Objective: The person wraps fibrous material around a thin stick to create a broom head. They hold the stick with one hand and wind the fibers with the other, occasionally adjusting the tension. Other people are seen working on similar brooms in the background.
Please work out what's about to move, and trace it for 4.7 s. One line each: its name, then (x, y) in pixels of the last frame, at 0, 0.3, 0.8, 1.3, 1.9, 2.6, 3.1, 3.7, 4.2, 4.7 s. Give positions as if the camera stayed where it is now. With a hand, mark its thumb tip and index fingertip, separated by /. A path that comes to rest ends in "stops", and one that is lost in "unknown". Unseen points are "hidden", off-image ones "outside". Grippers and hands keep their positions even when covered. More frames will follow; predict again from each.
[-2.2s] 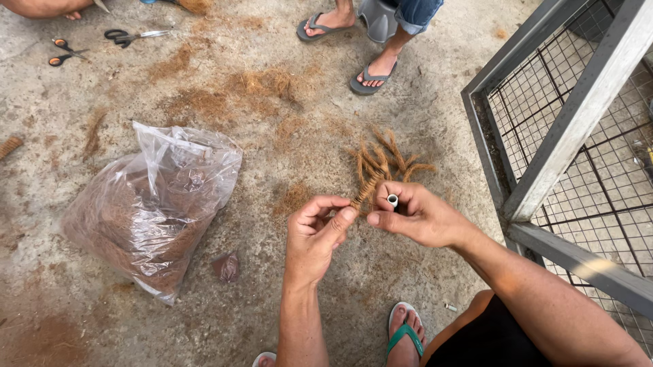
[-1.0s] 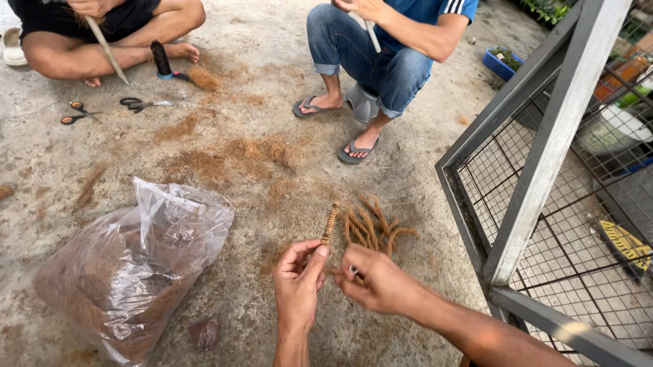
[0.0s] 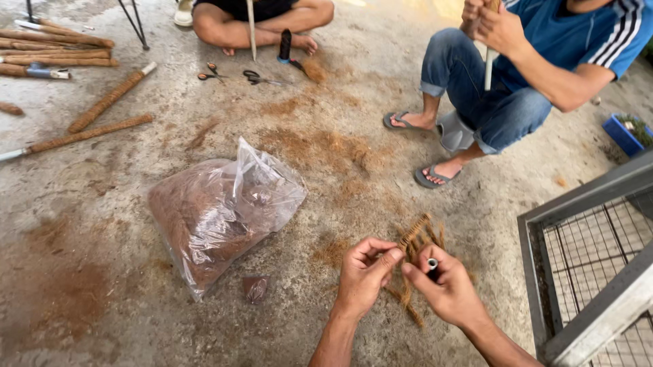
thin stick wrapped in brown fiber: (409, 239) (410, 226) (448, 222) (470, 238) (463, 273) (453, 288) (443, 280) (444, 284) (457, 295) (462, 295)
white tube thread spool: (432, 264) (419, 281) (479, 249) (499, 261) (493, 288) (496, 306) (478, 293) (482, 300) (488, 309) (490, 306)
left hand: (397, 253)/(397, 250) (398, 244)/(395, 242) (430, 235)/(425, 230) (446, 251)/(447, 244) (447, 288)/(453, 284) (426, 323)/(426, 297) (421, 310)/(426, 287) (403, 294)/(411, 279) (421, 313)/(427, 336) (424, 313)/(440, 327)
right hand: (406, 270)/(425, 275) (398, 265)/(415, 271) (451, 244)/(451, 214) (465, 251)/(459, 249) (464, 289)/(445, 277) (464, 307)/(446, 293) (448, 291)/(432, 282) (453, 305)/(436, 290) (458, 316)/(441, 304) (458, 313)/(443, 301)

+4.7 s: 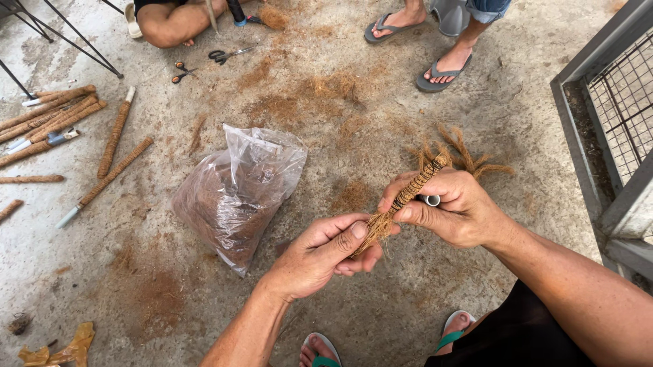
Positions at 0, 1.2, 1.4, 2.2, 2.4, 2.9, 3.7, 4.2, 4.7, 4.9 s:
thin stick wrapped in brown fiber: (403, 198) (397, 198) (400, 197) (407, 214) (410, 220) (409, 242) (352, 173) (362, 195) (386, 244) (394, 247)
white tube thread spool: (432, 200) (423, 206) (422, 204) (439, 168) (440, 174) (437, 202) (400, 208) (403, 207) (406, 206) (407, 198)
left hand: (363, 226)/(391, 233) (359, 225)/(372, 218) (362, 229)/(376, 217) (371, 239)/(380, 229) (372, 243)/(380, 236) (375, 253)/(382, 248) (331, 202)/(335, 191) (327, 219)/(343, 217) (342, 259)/(366, 251) (357, 261)/(369, 250)
right hand: (400, 216)/(386, 209) (385, 228)/(382, 199) (382, 224)/(385, 200) (419, 202)/(433, 186) (402, 206)/(437, 195) (408, 229)/(438, 215) (366, 220)/(402, 221) (376, 231)/(389, 230) (389, 234)/(412, 221) (391, 228)/(415, 212)

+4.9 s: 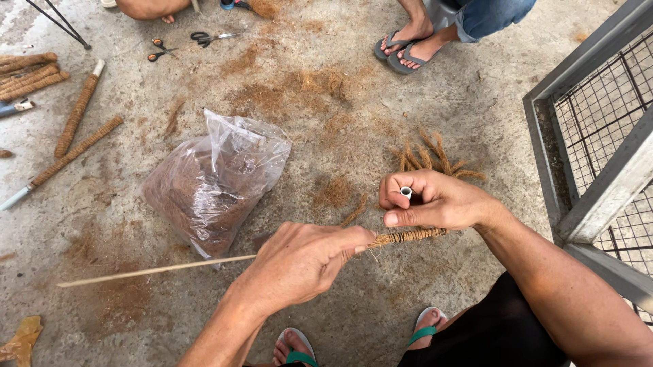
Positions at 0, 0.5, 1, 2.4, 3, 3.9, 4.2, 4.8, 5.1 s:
thin stick wrapped in brown fiber: (393, 239) (356, 166) (355, 179) (351, 166) (399, 250) (355, 171) (357, 213) (398, 236) (393, 205)
white tube thread spool: (405, 192) (388, 192) hidden (384, 229) (412, 209) (378, 225) (383, 215) (393, 196) (400, 177)
left hand: (355, 252)/(368, 241) (331, 193)/(341, 187) (309, 208)/(327, 204) (323, 195)/(329, 176) (353, 259)/(377, 254) (331, 196)/(336, 181) (324, 231)/(346, 221) (360, 243)/(371, 236) (355, 223)/(367, 213)
right hand: (387, 221)/(412, 206) (362, 213)/(384, 208) (375, 244)/(380, 236) (360, 233)/(383, 227) (391, 237)/(421, 219) (362, 229)/(377, 223) (372, 243)/(385, 238) (382, 220)/(401, 211) (390, 188)/(393, 182)

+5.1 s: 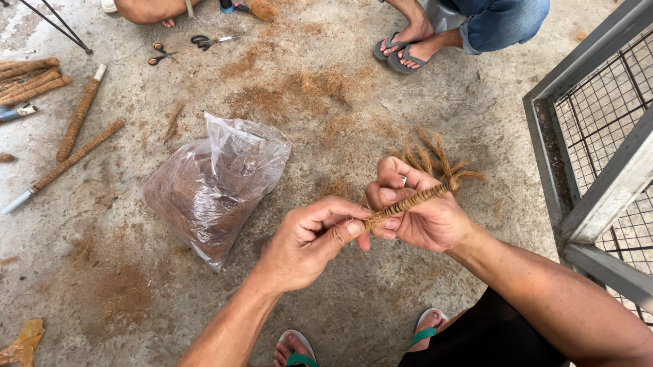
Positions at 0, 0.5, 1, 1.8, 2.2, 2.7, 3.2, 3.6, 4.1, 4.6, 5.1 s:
thin stick wrapped in brown fiber: (394, 209) (380, 177) (386, 183) (378, 194) (376, 190) (365, 180) (376, 182) (383, 195) (387, 216) (385, 211) (371, 182)
white tube thread spool: (401, 180) (407, 187) (409, 192) (402, 202) (403, 200) (409, 197) (412, 206) (419, 206) (417, 218) (419, 213) (400, 207)
left hand: (357, 227)/(368, 217) (351, 202)/(359, 191) (358, 213)/(360, 197) (360, 218)/(362, 216) (357, 211)/(358, 213) (347, 203)/(352, 200) (360, 204)/(360, 198) (352, 219)/(358, 219) (360, 222)/(375, 235) (362, 228)/(377, 242) (356, 208)/(369, 205)
right hand: (391, 192)/(394, 186) (383, 192)/(371, 178) (383, 200)/(371, 188) (375, 213)/(365, 212) (376, 208)/(367, 198) (388, 214)/(406, 210) (373, 203)/(373, 193) (379, 214)/(373, 209) (386, 232)/(375, 229) (386, 225)/(373, 215) (374, 213)/(365, 196)

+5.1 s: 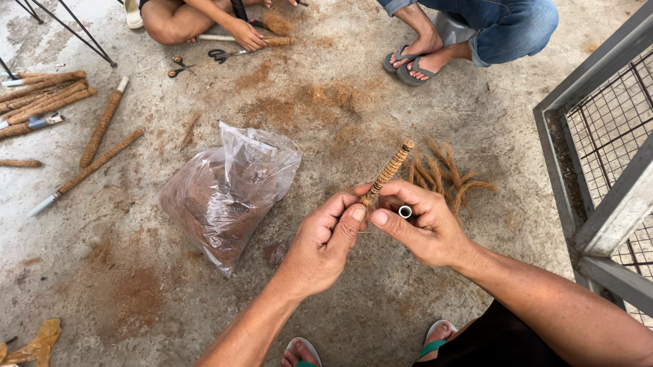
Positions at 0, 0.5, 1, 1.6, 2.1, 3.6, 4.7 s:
thin stick wrapped in brown fiber: (377, 188) (385, 193) (381, 186) (360, 173) (356, 176) (403, 242) (347, 169)
white tube thread spool: (405, 212) (415, 208) (413, 205) (387, 225) hidden (420, 192) (372, 232)
left hand: (362, 212)/(374, 209) (366, 214)/(366, 230) (366, 212)/(373, 215) (348, 196)/(353, 195) (341, 198)/(331, 172) (368, 253)/(372, 253) (335, 189)/(327, 188)
right hand: (379, 218)/(370, 201) (383, 212)/(371, 199) (390, 205)/(395, 204) (362, 233)/(381, 228) (356, 243)/(372, 234) (394, 219)/(426, 205) (353, 237)/(376, 231)

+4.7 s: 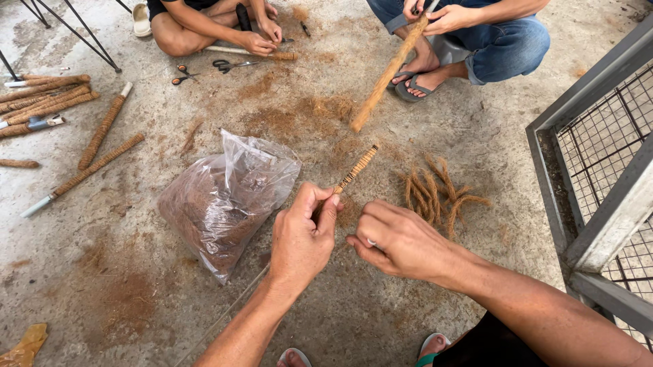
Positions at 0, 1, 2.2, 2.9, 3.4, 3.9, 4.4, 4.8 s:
thin stick wrapped in brown fiber: (348, 179) (381, 206) (395, 262) (378, 195) (383, 201) (386, 208) (379, 196) (371, 190)
white tube thread spool: (370, 242) (401, 203) (398, 221) (409, 207) (411, 211) (414, 214) (409, 209) (405, 222)
left hand: (336, 198)/(328, 197) (354, 225)/(354, 223) (369, 271)/(368, 266) (360, 214)/(357, 212) (354, 210)/(364, 219) (361, 223)/(372, 235) (356, 213)/(367, 219) (351, 211)/(363, 213)
right hand: (351, 246)/(374, 240) (376, 220)/(398, 215) (384, 249)/(402, 234) (379, 210)/(367, 200) (380, 220)/(370, 215) (383, 223)/(372, 217) (385, 211)/(376, 195) (375, 229)/(398, 229)

